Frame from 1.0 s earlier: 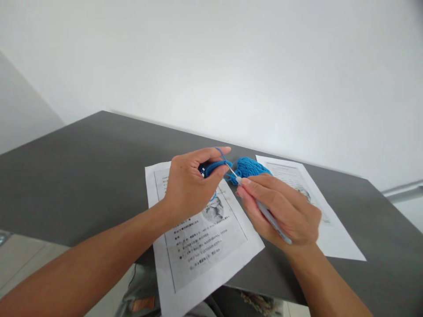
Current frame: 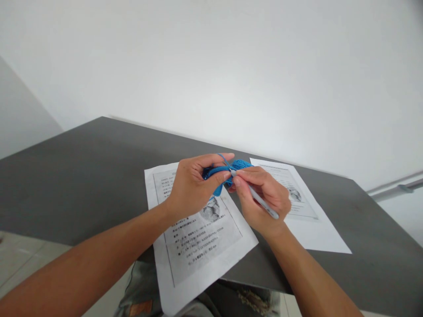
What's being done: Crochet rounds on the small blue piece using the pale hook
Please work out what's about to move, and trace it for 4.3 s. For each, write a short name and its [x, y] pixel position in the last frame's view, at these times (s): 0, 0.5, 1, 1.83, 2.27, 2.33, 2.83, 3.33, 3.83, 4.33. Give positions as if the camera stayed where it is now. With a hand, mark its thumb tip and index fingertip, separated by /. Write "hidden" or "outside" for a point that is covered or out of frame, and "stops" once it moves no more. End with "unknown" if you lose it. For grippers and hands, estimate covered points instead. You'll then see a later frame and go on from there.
pale crochet hook: [251, 190] [252, 187] [250, 191] [180, 224] [173, 227] [179, 226] [190, 233] [170, 213] [138, 200] [145, 208]
small blue crochet piece: [217, 178] [217, 183] [215, 182] [198, 195] [197, 199] [200, 200] [205, 199] [196, 178] [182, 168] [184, 171]
left hand: [234, 172]/[234, 158] [236, 171]/[233, 156] [230, 169]/[230, 168] [221, 180]/[211, 169] [199, 179]/[196, 166] [202, 177]/[205, 167] [209, 178]/[221, 169] [199, 152]/[198, 143] [169, 133]/[172, 128] [175, 143]/[177, 132]
right hand: [234, 181]/[233, 178] [240, 180]/[239, 178] [236, 184]/[235, 179] [212, 186]/[209, 189] [209, 178]/[226, 158] [206, 178]/[218, 162] [218, 174]/[219, 183] [251, 160]/[251, 166] [259, 159]/[270, 151] [203, 183]/[204, 190]

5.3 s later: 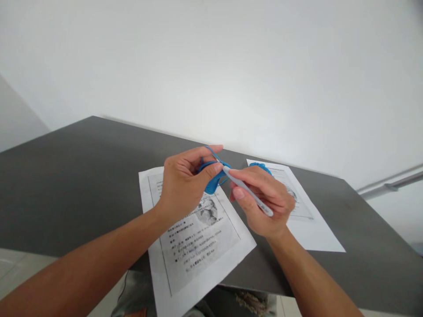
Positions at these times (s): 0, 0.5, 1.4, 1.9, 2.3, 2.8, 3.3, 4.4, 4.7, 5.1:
pale crochet hook: [243, 186] [250, 181] [233, 191] [236, 193] [230, 191] [235, 187] [234, 186] [252, 177] [243, 173] [241, 186]
small blue crochet piece: [212, 179] [214, 178] [208, 180] [207, 183] [205, 185] [203, 178] [204, 173] [204, 176] [209, 173] [208, 177]
left hand: [231, 168]/[225, 151] [237, 168]/[232, 153] [231, 164]/[223, 147] [230, 166]/[221, 142] [231, 167]/[223, 144] [225, 162]/[215, 141] [219, 161]/[216, 143] [220, 168]/[224, 151] [225, 164]/[222, 145] [226, 166]/[220, 148]
right hand: [230, 189]/[228, 171] [248, 169]/[239, 171] [226, 190]/[218, 175] [228, 193]/[220, 180] [225, 200]/[220, 182] [228, 196]/[222, 178] [231, 195]/[220, 179] [250, 170]/[244, 170] [241, 164]/[235, 164] [233, 176]/[229, 173]

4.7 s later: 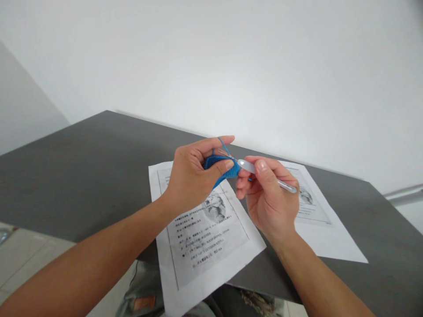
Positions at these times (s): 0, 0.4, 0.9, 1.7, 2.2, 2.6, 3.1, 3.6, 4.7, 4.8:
pale crochet hook: [258, 172] [255, 186] [247, 192] [266, 186] [271, 189] [274, 192] [280, 187] [271, 195] [277, 196] [279, 195]
small blue crochet piece: [219, 170] [219, 173] [217, 182] [214, 178] [212, 178] [209, 178] [210, 179] [205, 179] [205, 182] [205, 183]
left hand: [237, 161]/[234, 140] [238, 163]/[232, 143] [242, 165]/[241, 140] [235, 165]/[236, 146] [236, 167]/[236, 152] [233, 173]/[235, 159] [235, 174]/[236, 161] [227, 176]/[229, 165] [229, 182]/[228, 175] [228, 182]/[228, 176]
right hand: [256, 162]/[249, 161] [246, 174]/[242, 170] [231, 194]/[237, 171] [248, 187]/[250, 172] [253, 190]/[255, 175] [255, 192]/[255, 180] [262, 185]/[263, 174] [253, 196]/[247, 186] [255, 201]/[254, 186] [257, 200]/[257, 187]

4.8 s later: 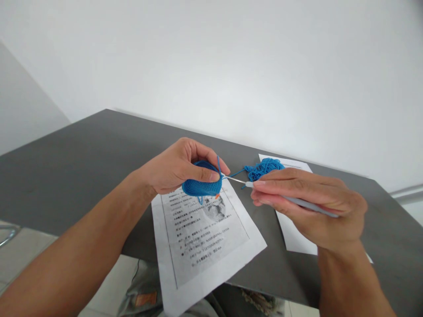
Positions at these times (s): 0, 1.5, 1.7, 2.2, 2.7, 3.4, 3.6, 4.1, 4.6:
pale crochet hook: [279, 195] [263, 172] [263, 173] [263, 176] [263, 177] [273, 180] [280, 182] stops
small blue crochet piece: [202, 181] [224, 181] [223, 181] [223, 180] [223, 182] [222, 181] [224, 181] [221, 179] [221, 176]
left hand: [226, 181]/[226, 174] [246, 179]/[239, 173] [246, 174]/[238, 165] [243, 177]/[239, 143] [245, 180]/[236, 139] [241, 174]/[235, 140] [242, 174]/[236, 141] [238, 170]/[234, 141] [233, 167]/[233, 141]
right hand: [256, 199]/[256, 186] [261, 170]/[258, 163] [262, 172]/[259, 159] [260, 177]/[258, 163] [257, 179]/[257, 165] [264, 182]/[262, 169] [268, 183]/[266, 171] [270, 183]/[269, 172] [261, 182]/[263, 172]

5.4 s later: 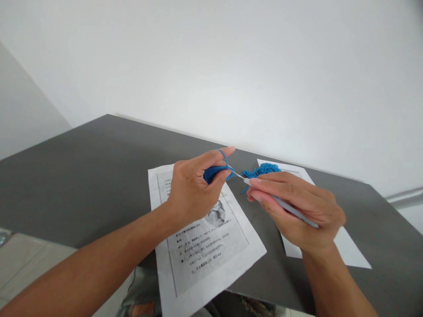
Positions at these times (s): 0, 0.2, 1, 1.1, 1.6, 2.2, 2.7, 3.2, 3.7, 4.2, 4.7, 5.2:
pale crochet hook: [271, 195] [270, 196] [273, 187] [271, 187] [270, 189] [278, 194] [278, 194] [268, 202] [251, 199] [267, 192] [249, 197] [247, 201]
small blue crochet piece: [215, 174] [215, 174] [223, 183] [224, 185] [226, 190] [224, 188] [222, 185] [215, 176] [221, 177] [225, 189] [220, 185] [218, 190]
left hand: [225, 169]/[232, 167] [224, 167]/[232, 160] [237, 172]/[235, 152] [240, 174]/[236, 152] [241, 180]/[239, 155] [238, 179]/[236, 155] [234, 177]/[235, 154] [220, 169]/[231, 156] [226, 171]/[236, 160] [247, 176]/[237, 152] [243, 171]/[232, 148] [242, 174]/[234, 146]
right hand: [250, 195]/[247, 181] [248, 192]/[244, 181] [266, 177]/[260, 178] [264, 176]/[258, 177] [262, 183]/[259, 176] [263, 190]/[265, 183] [257, 191]/[259, 183] [249, 196]/[243, 192] [237, 190]/[230, 185] [257, 183]/[254, 178] [236, 193]/[232, 183] [235, 199]/[231, 190]

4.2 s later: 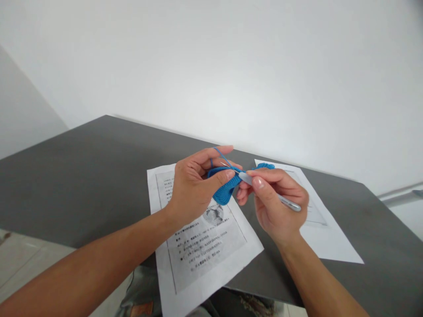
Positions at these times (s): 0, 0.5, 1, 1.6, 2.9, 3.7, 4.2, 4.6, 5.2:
pale crochet hook: [263, 188] [245, 193] [244, 196] [240, 196] [238, 188] [266, 193] [258, 183] [257, 192] [243, 193]
small blue crochet piece: [223, 186] [218, 182] [216, 186] [214, 187] [209, 169] [212, 179] [221, 181] [222, 184] [218, 181]
left hand: [244, 174]/[234, 151] [240, 168]/[230, 146] [239, 171]/[232, 145] [240, 173]/[233, 144] [219, 166]/[225, 149] [223, 181]/[234, 168] [235, 169]/[232, 151] [241, 171]/[233, 158] [242, 164]/[235, 145]
right hand: [254, 180]/[251, 175] [233, 190]/[230, 179] [233, 195]/[228, 185] [229, 196]/[224, 188] [240, 195]/[232, 186] [250, 190]/[248, 188] [254, 170]/[246, 169] [251, 178]/[240, 188] [230, 192]/[234, 170]

